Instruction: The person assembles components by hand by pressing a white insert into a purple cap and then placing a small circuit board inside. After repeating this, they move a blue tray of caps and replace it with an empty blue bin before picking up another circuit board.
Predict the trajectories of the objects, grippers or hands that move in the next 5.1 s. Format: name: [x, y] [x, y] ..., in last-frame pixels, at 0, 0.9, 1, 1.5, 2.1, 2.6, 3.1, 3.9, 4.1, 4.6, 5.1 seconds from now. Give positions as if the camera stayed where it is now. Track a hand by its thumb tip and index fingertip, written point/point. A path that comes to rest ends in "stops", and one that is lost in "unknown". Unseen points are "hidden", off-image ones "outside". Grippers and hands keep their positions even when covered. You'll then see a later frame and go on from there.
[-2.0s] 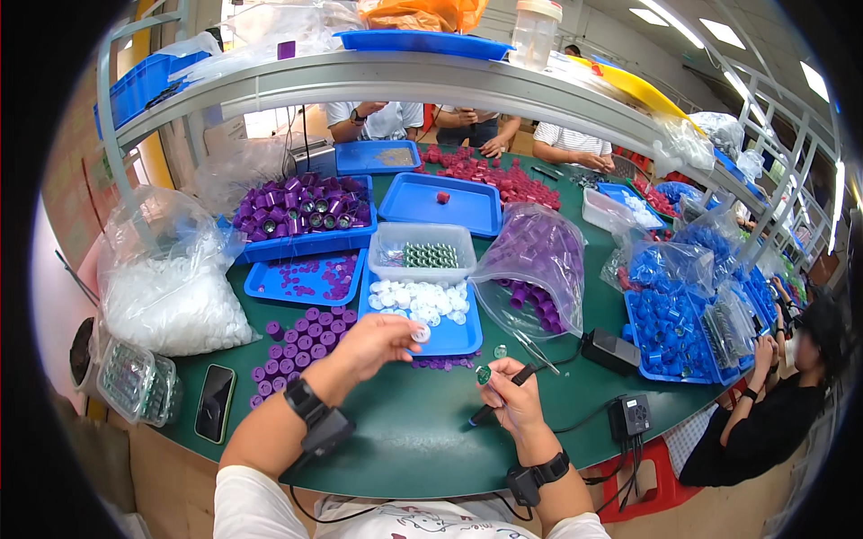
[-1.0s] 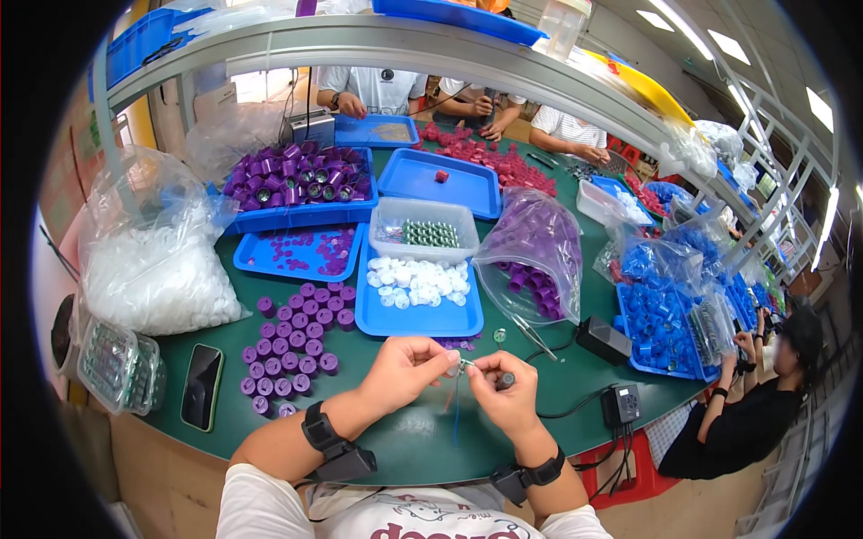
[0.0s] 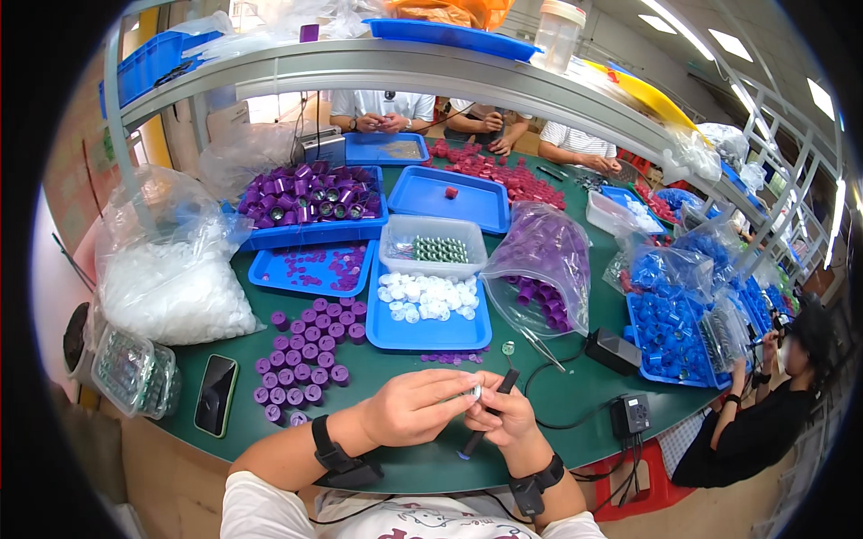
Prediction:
large deep blue bin: hidden hidden hidden [148, 127] [148, 127] [148, 127] [67, 336] [65, 358] [63, 358] [69, 349] [75, 320]
black screwdriver with blue end: [489, 411] [503, 389] [504, 388] [496, 395] [498, 385] [497, 377] hidden hidden hidden [478, 345] [498, 354]
white round plastic insert: [476, 391] [484, 368] [488, 362] [466, 366] [487, 349] [497, 337] [504, 338] [497, 314] [498, 314] [473, 311] [498, 316]
small round green circuit board: [479, 391] [484, 370] [488, 363] [466, 368] [488, 350] hidden hidden hidden hidden hidden [499, 317]
single purple cap: [298, 419] [364, 390] [372, 386] [411, 367] [405, 386] [402, 398] stops
left hand: [451, 401]/[474, 395] [386, 383]/[388, 359] [349, 381]/[357, 359] [402, 360]/[411, 350] [417, 400]/[418, 391] [94, 405]/[73, 406] [64, 390]/[77, 422] [88, 434]/[88, 425] [85, 428]/[82, 420] [84, 387]/[88, 396] [91, 348]/[95, 365]
right hand: [487, 390]/[480, 392] [499, 374]/[499, 371] [502, 371]/[502, 368] [484, 374]/[480, 369] [502, 350]/[501, 349] [508, 339]/[503, 342] [515, 339]/[510, 341] [508, 317]/[502, 321] [508, 314]/[503, 319] [486, 311]/[482, 318] [512, 319]/[505, 319]

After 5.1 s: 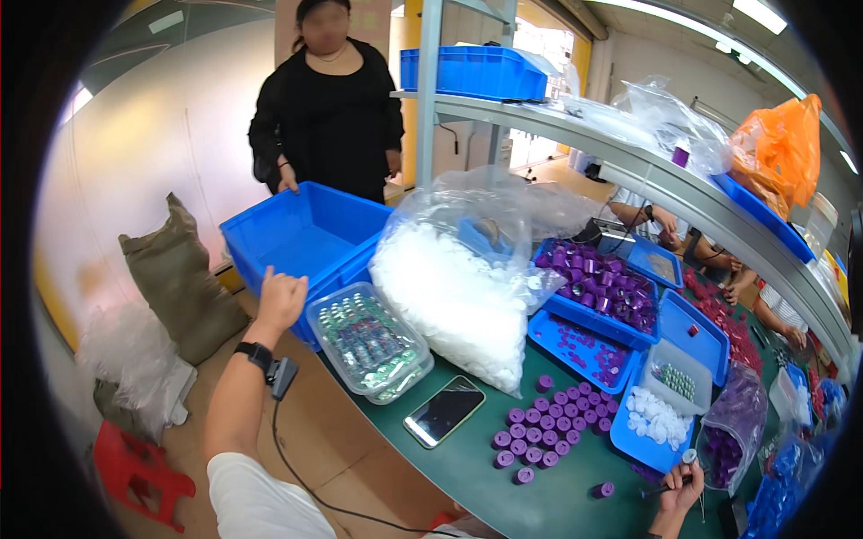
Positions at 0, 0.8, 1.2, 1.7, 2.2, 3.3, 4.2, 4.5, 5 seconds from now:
black screwdriver with blue end: [670, 485] hidden hidden hidden hidden [664, 494] [675, 487] [679, 492] [642, 502]
white round plastic insert: [689, 455] [684, 449] [690, 460] [687, 461] [692, 461] [685, 467] [683, 466] [666, 476] hidden
small round green circuit board: [689, 457] hidden hidden hidden hidden [686, 468] [684, 466] [669, 477] [650, 492]
left hand: [304, 282]/[296, 296] [326, 306]/[307, 294] [347, 289]/[322, 279] [379, 279]/[348, 278] [281, 291]/[261, 277] [356, 263]/[330, 268] [399, 223]/[386, 218] [591, 308]/[579, 319] [573, 299]/[572, 306]
right hand: [696, 462]/[692, 460] [691, 454]/[685, 455] [695, 463]/[691, 461] [694, 465]/[689, 465] [697, 465]/[693, 465] [690, 471]/[687, 469] [690, 474]/[690, 474] [677, 479]/[675, 479] [630, 507]/[635, 503]

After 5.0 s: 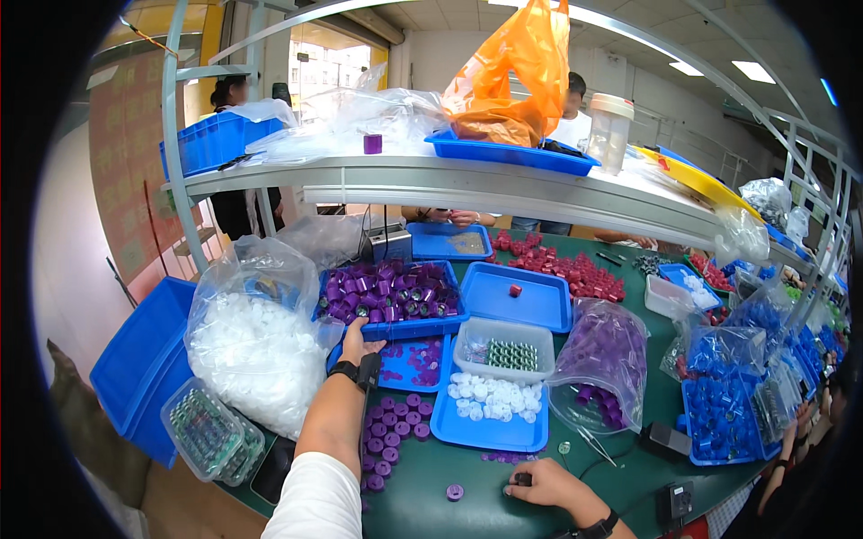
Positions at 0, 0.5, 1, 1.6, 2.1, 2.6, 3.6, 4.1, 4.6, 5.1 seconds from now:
blue tray for purple caps: [391, 300] [389, 302] [386, 297] [423, 306] [382, 351] [197, 341] [144, 342] [145, 346] [141, 354] [141, 332]
heap of assembled purple caps: [391, 292] [387, 293] [387, 288] [425, 291] [373, 341] [177, 323] [142, 321] [140, 333] [136, 345] [123, 359]
black screwdriver with blue end: [522, 480] [537, 391] [493, 358] [532, 379] [529, 435] [343, 399] [204, 359] [202, 345] [197, 337] [198, 314]
small round green circuit board: [514, 472] [506, 489] [506, 489] [506, 489] [506, 489] [506, 489] hidden hidden hidden hidden
left hand: [364, 316]/[369, 322] [354, 323]/[358, 327] [348, 321]/[354, 325] [376, 316]/[387, 323] [324, 342]/[338, 346] [165, 326]/[183, 328] [132, 353]/[147, 365] [135, 359]/[144, 369] [137, 376]/[145, 383] [146, 353]/[140, 351]
right hand: [508, 490]/[516, 482] [509, 375]/[508, 374] [468, 309]/[476, 331] [517, 336]/[523, 344] [511, 377]/[521, 383] [299, 333]/[316, 342] [167, 317]/[180, 324] [161, 306]/[176, 315] [149, 299]/[170, 316] [144, 281]/[167, 292]

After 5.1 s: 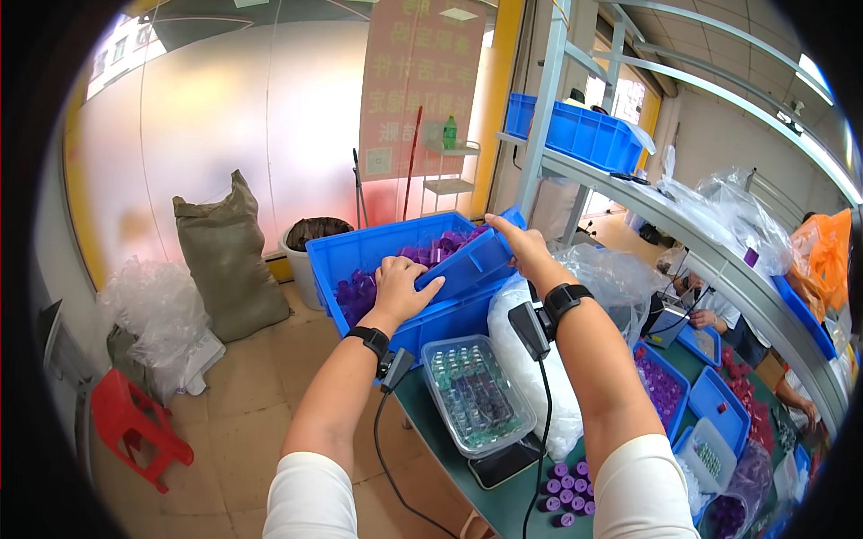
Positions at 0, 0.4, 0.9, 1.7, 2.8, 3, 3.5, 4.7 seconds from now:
blue tray for purple caps: [461, 264] [463, 242] [439, 226] [411, 227] [404, 235] [405, 232] [401, 239] [388, 229]
heap of assembled purple caps: [405, 269] [366, 293] stops
black screwdriver with blue end: [531, 287] [526, 266] [574, 293] [642, 395] hidden hidden hidden [703, 515]
left hand: [438, 281]/[426, 273] [445, 257]/[432, 263] [425, 234]/[423, 242] [383, 221]/[396, 234] [392, 231]/[406, 237] [394, 229]/[407, 236] [385, 233]/[404, 254] [325, 233]/[351, 231]
right hand: [490, 219]/[497, 242] [479, 203]/[503, 225] [545, 255]/[556, 248] [623, 377]/[617, 359] [681, 400]/[664, 390] [701, 408]/[684, 401] [709, 439]/[696, 431] [732, 482]/[714, 476]

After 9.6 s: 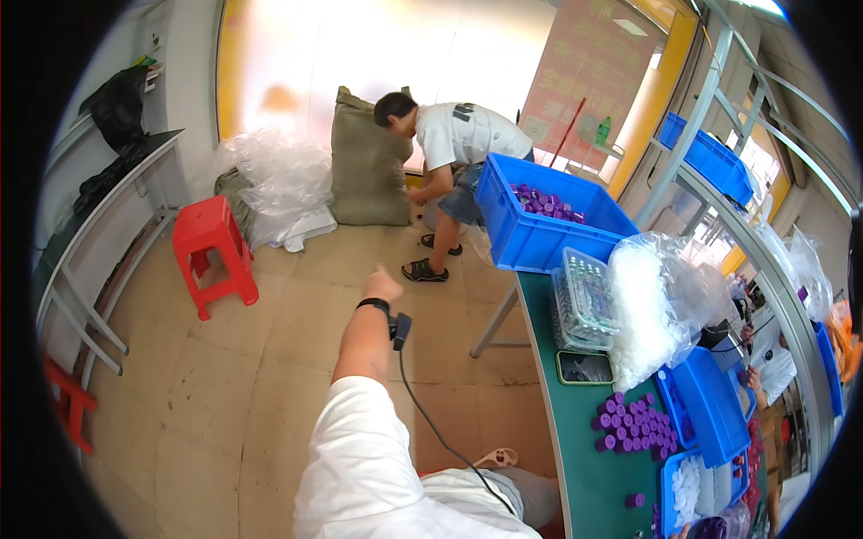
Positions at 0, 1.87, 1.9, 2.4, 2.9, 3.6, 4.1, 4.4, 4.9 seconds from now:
black screwdriver with blue end: hidden outside outside outside outside [642, 537] [637, 538] outside outside
small round green circuit board: [643, 533] [643, 533] [643, 533] [643, 533] [643, 533] [641, 532] [633, 533] [654, 526] [662, 524]
white round plastic insert: [683, 373] [683, 373] [683, 373] [683, 373] [679, 412] [669, 465] [661, 471] stops
left hand: [392, 287]/[376, 266] [689, 440]/[722, 412] [694, 429]/[729, 400] unknown
right hand: outside/[689, 520] outside outside outside outside/[690, 534] [635, 535]/[642, 531] [631, 536]/[633, 536] [654, 533]/[652, 533] [662, 532]/[663, 526]

